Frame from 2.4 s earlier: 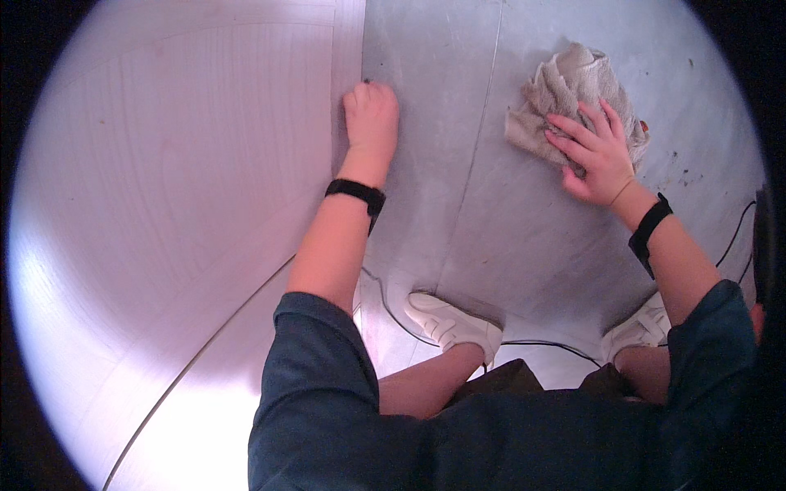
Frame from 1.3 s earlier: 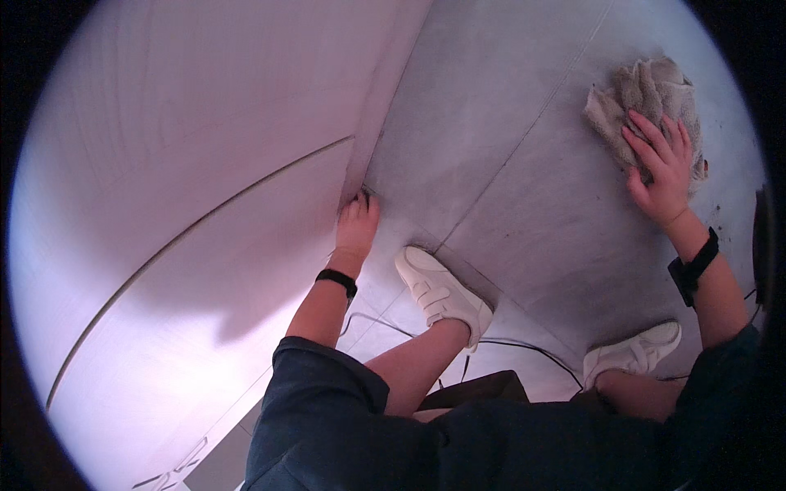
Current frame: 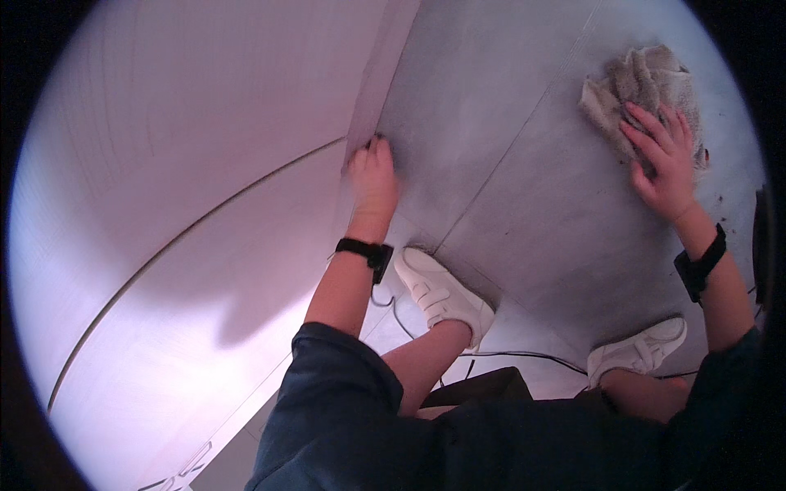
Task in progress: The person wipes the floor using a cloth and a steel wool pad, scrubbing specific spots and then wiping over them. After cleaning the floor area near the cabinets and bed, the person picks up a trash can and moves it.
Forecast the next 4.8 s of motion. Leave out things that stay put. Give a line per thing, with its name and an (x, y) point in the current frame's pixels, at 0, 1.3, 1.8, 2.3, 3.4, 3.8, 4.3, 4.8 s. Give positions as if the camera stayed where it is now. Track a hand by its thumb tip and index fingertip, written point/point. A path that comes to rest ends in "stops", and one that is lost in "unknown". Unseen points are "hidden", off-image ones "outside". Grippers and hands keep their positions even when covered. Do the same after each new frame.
beige cloth: (643, 102) (654, 108) outside (423, 10) (427, 45) (384, 155) (550, 182) hidden
steel wool pad: (375, 140) hidden (428, 165) (423, 174) (402, 252) (325, 319) (322, 306) (354, 238)
left hand: (382, 163)/(381, 141) (407, 97)/(411, 91) (436, 176)/(424, 153) (432, 185)/(420, 164) (415, 270)/(401, 247) (334, 327)/(317, 317) (326, 318)/(316, 300) (348, 251)/(346, 224)
right hand: (647, 159)/(630, 124) (631, 160)/(628, 121) outside (389, 50)/(384, 5) (388, 88)/(387, 41) (386, 208)/(362, 191) (574, 239)/(558, 230) unknown

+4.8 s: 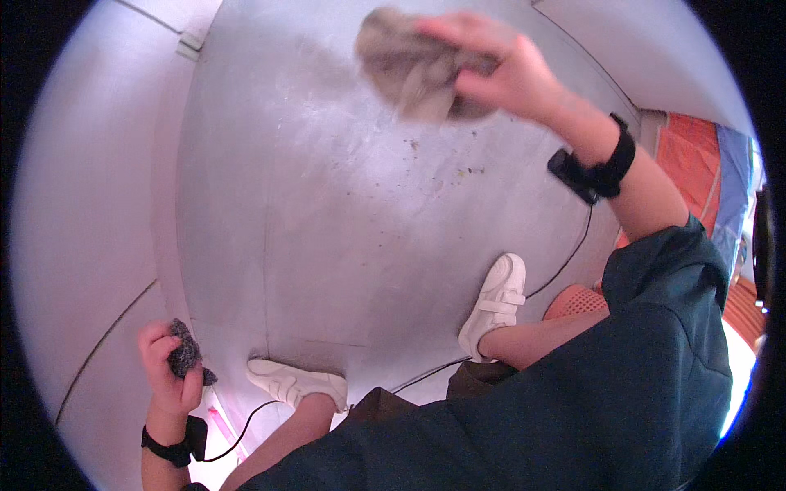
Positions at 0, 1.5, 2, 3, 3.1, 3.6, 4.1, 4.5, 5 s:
beige cloth: (420, 68) (399, 181) (373, 216) (272, 450) (279, 429) (556, 107) (302, 321) (246, 461) (267, 192)
steel wool pad: (185, 351) (147, 428) (213, 489) outside outside outside outside outside outside
left hand: (188, 364)/(174, 342) (150, 437)/(118, 406) outside/(199, 483) outside outside outside outside outside outside
right hand: (464, 73)/(421, 30) (391, 224)/(388, 192) (382, 251)/(369, 223) (287, 455)/(279, 440) (300, 431)/(291, 407) (517, 137)/(524, 106) (304, 397)/(295, 398) (266, 459)/(245, 446) (253, 238)/(247, 211)

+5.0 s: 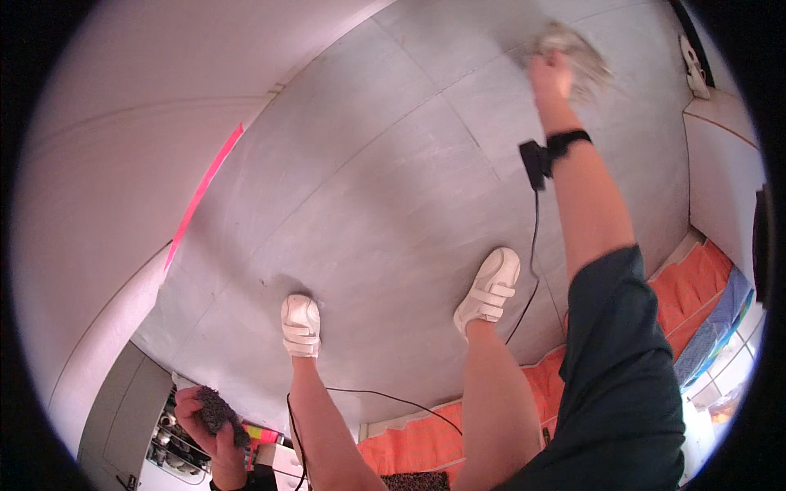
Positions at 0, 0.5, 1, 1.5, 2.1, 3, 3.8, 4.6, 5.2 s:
beige cloth: (570, 59) (221, 249) (172, 362) hidden hidden hidden hidden hidden (712, 123)
steel wool pad: (219, 415) (198, 463) (147, 481) hidden hidden hidden hidden hidden hidden
pink trash can with black liner: (605, 337) (605, 337) (605, 337) (605, 337) (605, 337) (605, 337) (605, 337) (579, 318) (628, 314)
left hand: (226, 424)/(196, 399) (207, 472)/(180, 454) (149, 481)/(146, 470) unknown
right hand: (517, 61)/(523, 48) (221, 287)/(202, 277) (226, 394)/(185, 357) unknown

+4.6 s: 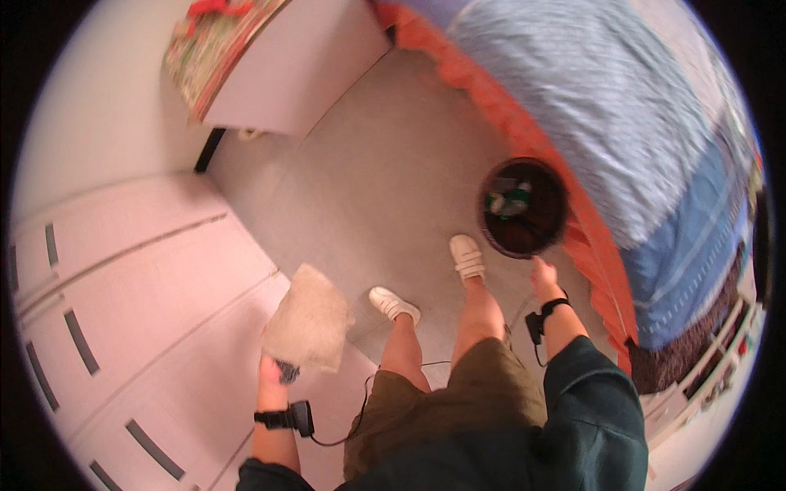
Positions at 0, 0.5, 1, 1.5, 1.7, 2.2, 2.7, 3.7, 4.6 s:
beige cloth: (309, 319) (324, 318) (309, 322) (294, 288) (299, 289) (353, 271) (276, 184) (299, 286) (313, 228)
steel wool pad: (286, 369) (315, 356) (312, 355) (298, 311) (304, 310) (336, 276) (337, 297) (337, 298) (325, 357)
pink trash can with black liner: (523, 207) (493, 201) (309, 161) (264, 134) (255, 151) stops
left hand: (265, 329)/(284, 316) (302, 333)/(309, 325) (291, 337)/(294, 330) (282, 300)/(281, 293) (291, 295)/(288, 289) (342, 274)/(337, 268) (336, 291)/(330, 292) (338, 295)/(332, 296) (322, 350)/(319, 352)
right hand: (543, 256)/(544, 258) (529, 240)/(541, 228) (340, 147)/(341, 136) (277, 118)/(285, 110) (271, 132)/(287, 112) (362, 266)/(354, 257) (280, 198)/(280, 179) (311, 298)/(307, 295) (329, 234)/(318, 240)

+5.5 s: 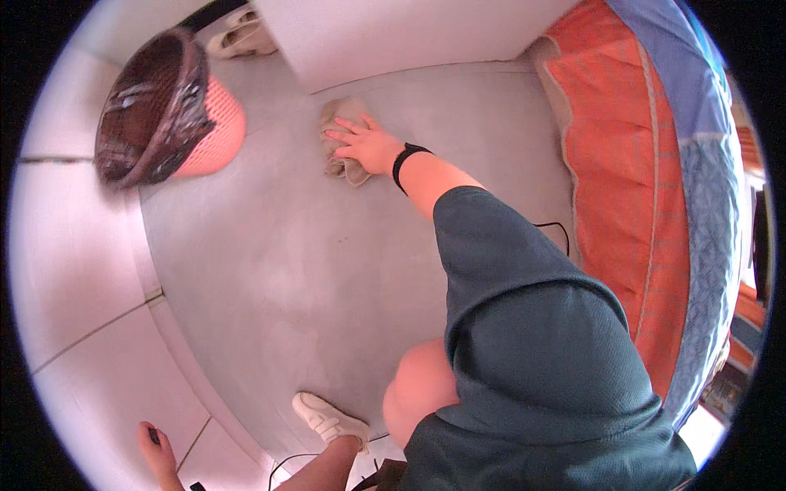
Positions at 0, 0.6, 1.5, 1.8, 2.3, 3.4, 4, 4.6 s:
beige cloth: (348, 141) (438, 94) (478, 113) (415, 120) (242, 228) (294, 223) (468, 136) (500, 164)
steel wool pad: (155, 436) (142, 370) (199, 361) (227, 353) (228, 399) (212, 386) (225, 354) (229, 353)
left hand: (155, 434)/(151, 430) (147, 370)/(142, 364) (203, 359)/(199, 352) (234, 351)/(228, 346) (235, 393)/(229, 390) (218, 376)/(214, 374) (230, 345)/(228, 343) (235, 345)/(231, 341)
right hand: (357, 158)/(340, 157) (440, 105)/(425, 96) (476, 123)/(482, 105) (410, 133)/(416, 113) (241, 246)/(230, 227) (301, 224)/(275, 222) (480, 136)/(464, 115) (509, 168)/(517, 151)

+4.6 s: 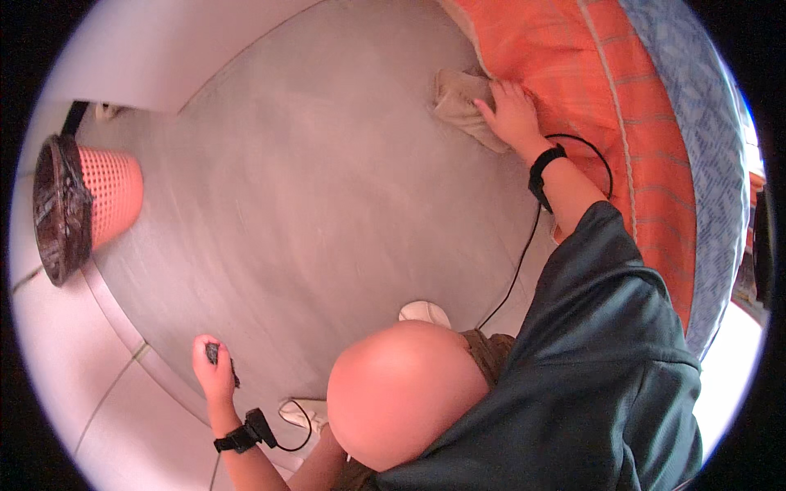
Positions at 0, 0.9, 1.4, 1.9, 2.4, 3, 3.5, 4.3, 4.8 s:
beige cloth: (473, 108) (390, 151) (247, 229) (168, 295) (209, 372) (197, 295) (194, 298) (194, 313) (209, 291)
steel wool pad: (215, 356) (251, 407) (254, 392) (257, 383) (257, 384) (327, 428) (293, 430) (231, 428) (256, 416)
left hand: (219, 347)/(215, 344) (265, 412)/(250, 410) (277, 398)/(258, 397) (275, 389)/(256, 386) (274, 388)/(256, 387) (326, 423)/(326, 422) (457, 423)/(450, 419) (232, 416)/(226, 414) (259, 414)/(254, 414)
right hand: (483, 111)/(490, 90) (369, 150)/(384, 124) (239, 240)/(243, 211) (171, 308)/(161, 295) (225, 375)/(225, 376) (210, 292)/(213, 295) (188, 296)/(177, 291) (201, 326)/(184, 317) (229, 304)/(212, 298)

